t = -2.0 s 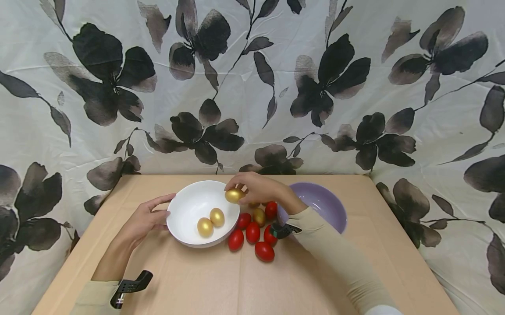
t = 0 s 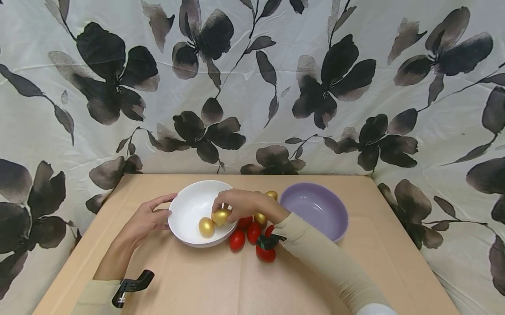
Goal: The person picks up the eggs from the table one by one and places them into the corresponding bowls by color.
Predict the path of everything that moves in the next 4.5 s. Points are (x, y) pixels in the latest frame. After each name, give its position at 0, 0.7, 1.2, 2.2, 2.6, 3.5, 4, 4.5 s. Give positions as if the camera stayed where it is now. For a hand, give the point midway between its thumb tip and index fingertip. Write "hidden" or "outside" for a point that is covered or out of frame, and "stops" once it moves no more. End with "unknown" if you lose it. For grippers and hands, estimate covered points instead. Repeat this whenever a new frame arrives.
right hand: (219, 218) (224, 203) (236, 194) (246, 195) (249, 195) (252, 199) stops

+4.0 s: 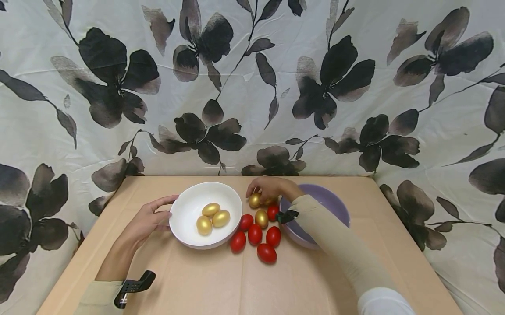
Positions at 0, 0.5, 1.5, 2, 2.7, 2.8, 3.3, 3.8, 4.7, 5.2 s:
golden egg: (255, 200) (254, 200) (252, 199) (253, 197) (253, 197) (253, 197) (251, 195) (250, 193) (245, 192) (238, 196)
right hand: (253, 202) (253, 201) (251, 201) (251, 199) (251, 200) (251, 199) (249, 197) (248, 195) (242, 195) (235, 200)

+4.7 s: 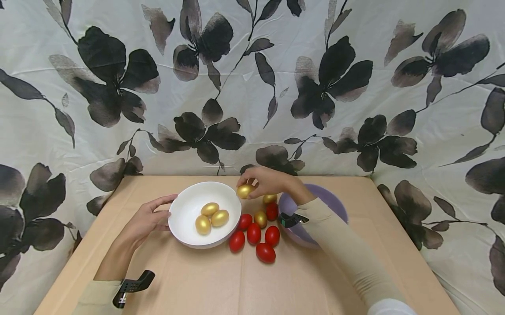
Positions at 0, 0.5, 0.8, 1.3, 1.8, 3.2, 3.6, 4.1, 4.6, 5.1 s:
golden egg: (245, 191) (238, 194) (235, 198) (229, 202) (224, 209) (222, 223) (210, 230) stops
right hand: (242, 194) (235, 198) (231, 201) (226, 207) (221, 212) (220, 227) (223, 215) (235, 206) (247, 202) (255, 199)

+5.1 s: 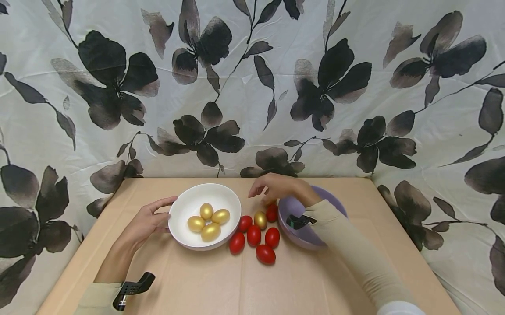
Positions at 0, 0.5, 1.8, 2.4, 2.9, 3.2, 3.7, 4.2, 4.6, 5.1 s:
golden egg: (268, 201) (268, 201) (267, 203) (265, 201) (265, 200) (265, 199) (266, 200) (264, 199) (263, 196) (260, 194)
right hand: (254, 201) (258, 201) (263, 202) (263, 203) (264, 202) (264, 202) (264, 202) (263, 200) (261, 198) (258, 197)

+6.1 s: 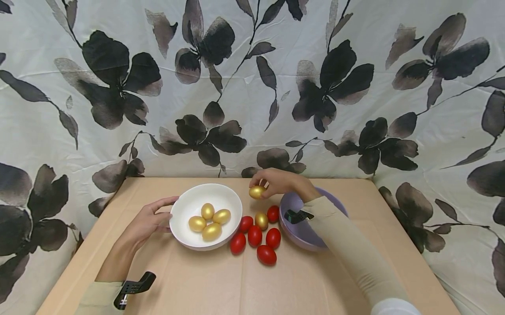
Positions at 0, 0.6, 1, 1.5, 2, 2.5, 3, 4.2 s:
golden egg: (256, 192) (252, 192) (249, 194) (243, 198) (239, 201) (235, 203) (232, 205) (225, 216)
right hand: (254, 194) (251, 194) (246, 197) (240, 201) (237, 204) (232, 207) (229, 208) (223, 219)

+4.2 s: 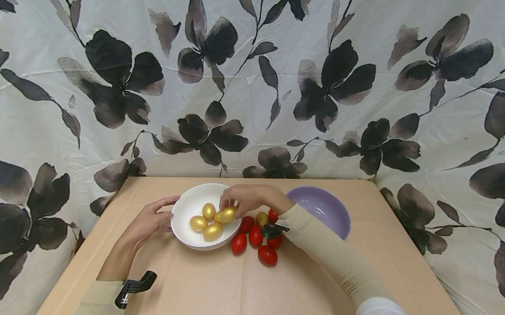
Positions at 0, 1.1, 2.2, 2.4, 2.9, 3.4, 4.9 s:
right hand: (227, 216) (232, 206) (256, 207) (258, 208) (261, 211) (262, 211) (259, 219)

